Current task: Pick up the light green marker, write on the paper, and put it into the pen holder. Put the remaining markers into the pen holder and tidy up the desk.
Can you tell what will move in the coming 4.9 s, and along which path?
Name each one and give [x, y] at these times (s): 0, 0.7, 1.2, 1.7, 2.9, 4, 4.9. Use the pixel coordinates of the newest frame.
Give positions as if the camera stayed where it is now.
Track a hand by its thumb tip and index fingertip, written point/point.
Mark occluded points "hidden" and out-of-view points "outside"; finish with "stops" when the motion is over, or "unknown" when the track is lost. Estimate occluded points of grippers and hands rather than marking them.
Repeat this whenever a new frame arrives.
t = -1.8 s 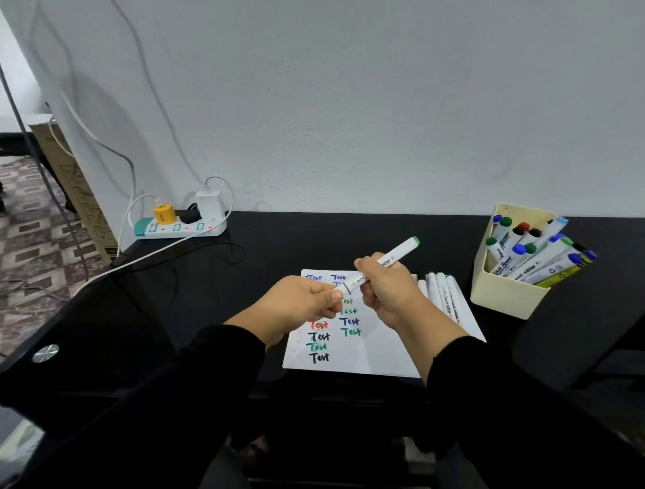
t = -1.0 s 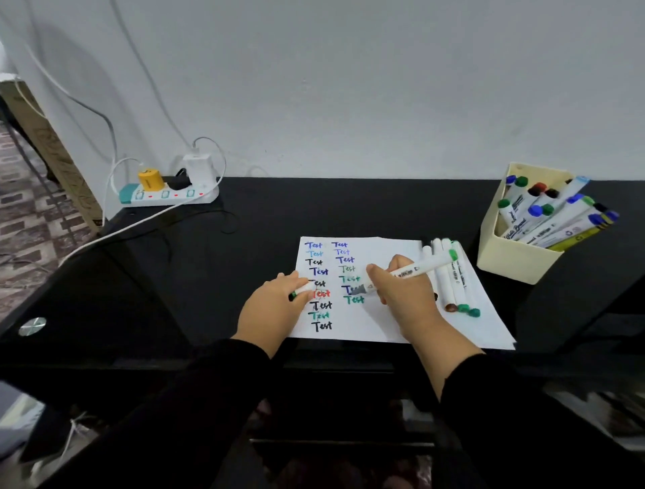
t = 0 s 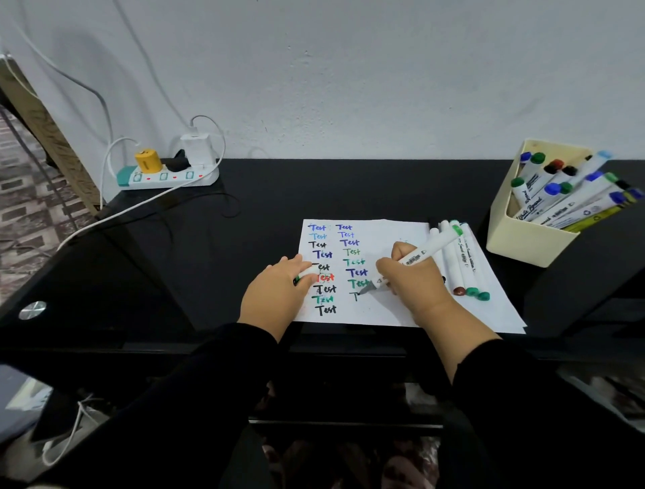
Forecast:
white marker with light green end: [413, 259] [418, 265] [424, 264] [425, 251] [403, 210] [520, 164] [526, 157]
white marker cap with green tip: [306, 273] [306, 275] [306, 275] [305, 275] [346, 236] hidden hidden
left hand: [313, 270]/[310, 254] [314, 270]/[310, 254] [313, 270]/[310, 254] [315, 271]/[312, 256] [346, 235]/[351, 234] [304, 262]/[295, 241] [305, 262]/[297, 242]
right hand: [382, 264]/[402, 269] [388, 266]/[408, 273] [395, 264]/[412, 271] [394, 255]/[415, 259] [367, 213]/[380, 221] [503, 172]/[535, 153] [513, 172]/[534, 169]

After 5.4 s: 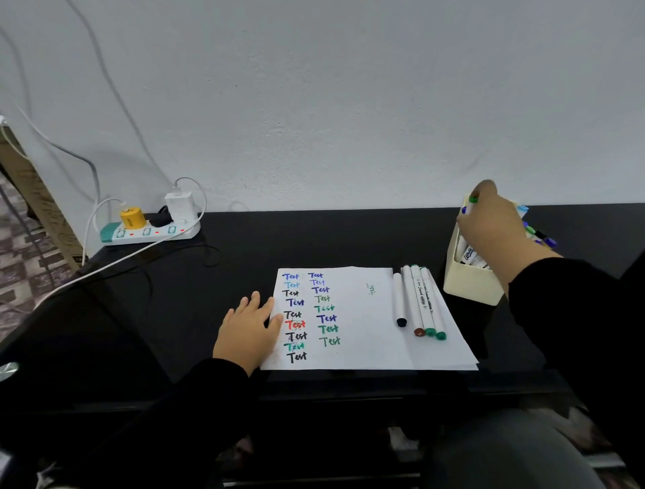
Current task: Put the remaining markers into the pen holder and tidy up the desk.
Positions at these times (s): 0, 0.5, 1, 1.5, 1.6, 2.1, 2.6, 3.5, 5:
bunch of white markers: [418, 300] [418, 300] [418, 300] [412, 299] [413, 299] [405, 304] [392, 300] outside outside
left hand: [278, 310]/[271, 291] [278, 310]/[270, 291] [278, 310]/[270, 291] [277, 310]/[270, 291] [277, 310]/[270, 290] [278, 310]/[270, 291] [283, 307]/[274, 296] [588, 405]/[561, 388] outside
right hand: [466, 215]/[480, 199] [465, 214]/[479, 202] [405, 253]/[421, 262] [394, 283]/[417, 290] [401, 291]/[424, 285] [404, 306]/[395, 281] [401, 309]/[396, 303] outside outside

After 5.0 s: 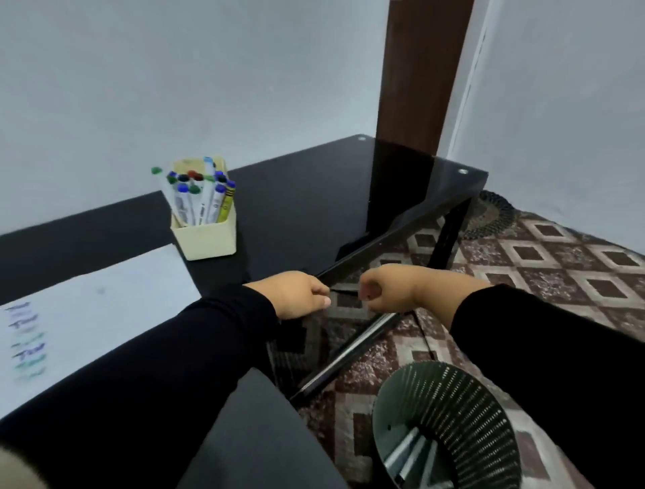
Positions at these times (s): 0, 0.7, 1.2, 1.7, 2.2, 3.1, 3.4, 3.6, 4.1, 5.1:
white paper with Test writing: [96, 318] [96, 318] [86, 324] [85, 326] [83, 317] [84, 310] stops
left hand: [331, 299]/[330, 289] [138, 323]/[141, 290] [24, 407]/outside outside outside outside outside [9, 359]/outside [51, 347]/[4, 326] [52, 348]/[8, 326]
right hand: [366, 305]/[360, 298] [206, 311]/[200, 280] [160, 339]/[172, 269] [160, 338]/[174, 273] [160, 320]/[171, 267] [157, 305]/[171, 259] [168, 257]/[213, 237] [174, 252]/[246, 221] [170, 245]/[243, 211] [182, 227]/[217, 203]

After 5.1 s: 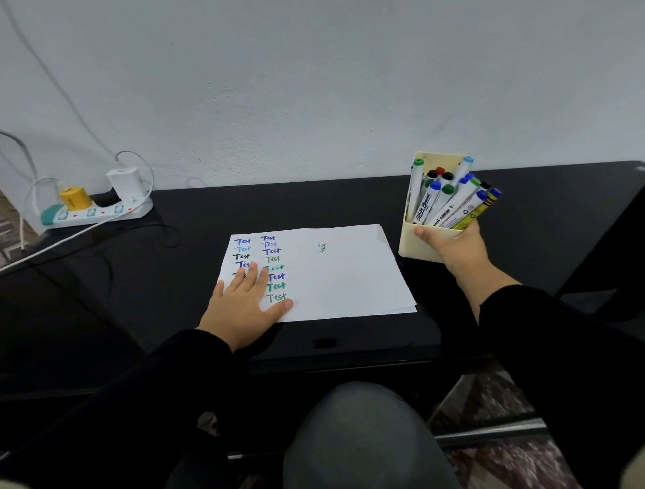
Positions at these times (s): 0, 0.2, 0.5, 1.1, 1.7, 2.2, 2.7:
cream pen holder: [435, 211] [435, 210] [436, 210] [433, 210] [428, 224] stops
right hand: [414, 228]/[451, 212] [417, 216]/[450, 208] [405, 237]/[481, 220] [399, 217]/[474, 220] [405, 243]/[476, 232] [406, 247]/[477, 234] [405, 249]/[484, 235]

